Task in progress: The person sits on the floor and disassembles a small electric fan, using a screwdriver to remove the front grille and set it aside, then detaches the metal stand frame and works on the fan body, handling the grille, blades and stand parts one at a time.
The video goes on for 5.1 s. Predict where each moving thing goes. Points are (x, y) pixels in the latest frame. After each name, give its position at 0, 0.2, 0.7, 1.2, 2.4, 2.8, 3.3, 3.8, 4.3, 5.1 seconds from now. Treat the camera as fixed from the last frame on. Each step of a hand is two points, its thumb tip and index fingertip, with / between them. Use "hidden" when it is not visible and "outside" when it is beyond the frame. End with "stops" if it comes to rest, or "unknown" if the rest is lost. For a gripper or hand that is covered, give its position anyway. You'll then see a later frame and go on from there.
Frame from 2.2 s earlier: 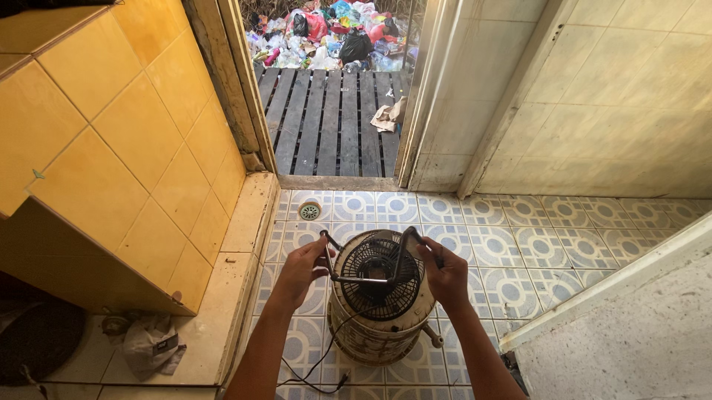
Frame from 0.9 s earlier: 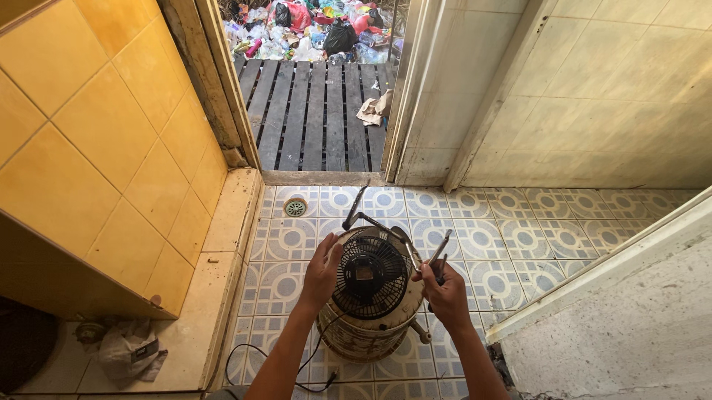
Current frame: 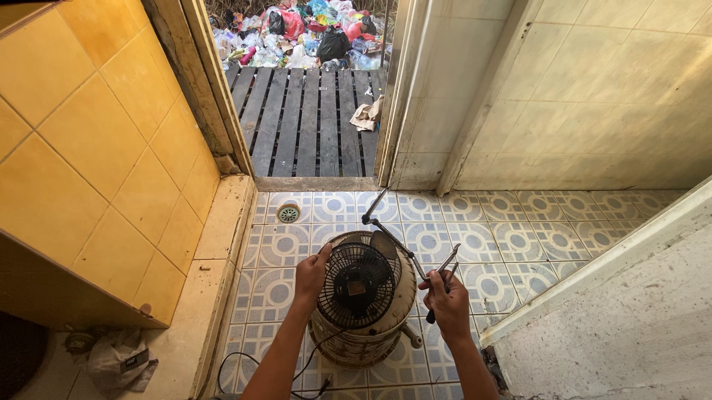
black fan grille with motor and cord: (356, 286) (355, 289) (345, 283) (342, 268) (352, 268) (350, 268) (346, 260) (334, 266) (289, 261) (306, 276)
bent metal fan stand: (408, 253) (409, 253) (407, 256) (420, 242) (401, 252) stops
black-handled screwdriver: (443, 291) (443, 293) (438, 296) (438, 290) (397, 306) (414, 331) (398, 313) (387, 304) (333, 287) (388, 284)
left hand: (330, 239)/(323, 268) (329, 245)/(326, 272) (328, 262)/(320, 277) (337, 277)/(322, 271) (360, 310)/(353, 298) (363, 306)/(346, 295) (353, 306)/(346, 293) (293, 250)/(303, 248) (240, 261)/(253, 259) (257, 273)/(268, 268)
right hand: (436, 272)/(426, 279) (438, 271)/(428, 279) (430, 275)/(423, 284) (418, 282)/(416, 284) (372, 298)/(378, 303) (388, 309)/(389, 311) (383, 265)/(385, 279) (374, 270)/(376, 276) (342, 280)/(347, 282) (380, 287)/(386, 294)

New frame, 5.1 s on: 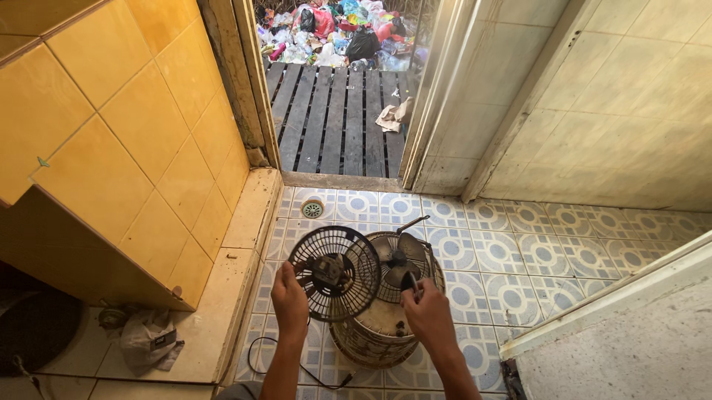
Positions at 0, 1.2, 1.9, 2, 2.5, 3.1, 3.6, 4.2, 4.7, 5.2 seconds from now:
black fan grille with motor and cord: (333, 272) (371, 315) (365, 312) (364, 312) (361, 301) (366, 304) (366, 295) (373, 288) (371, 314) (373, 320)
black-handled screwdriver: (414, 287) (387, 285) (407, 298) (411, 299) (426, 309) (418, 309) (419, 296) hidden hidden hidden
left hand: (285, 265)/(295, 261) (356, 280)/(352, 270) (343, 279)/(339, 276) (336, 281)/(335, 279) (320, 295)/(325, 285) (333, 308)/(328, 295) (326, 281)/(333, 289) (333, 273)/(343, 285) (348, 265)/(348, 290) (355, 267)/(356, 288)
right hand: (406, 289)/(411, 296) (376, 284)/(378, 272) (374, 288)/(369, 273) (375, 286)/(372, 272) (406, 298)/(416, 285) (406, 302)/(415, 292) (404, 286)/(412, 269) (384, 284)/(389, 267) (371, 293)/(354, 274) (374, 293)/(362, 278)

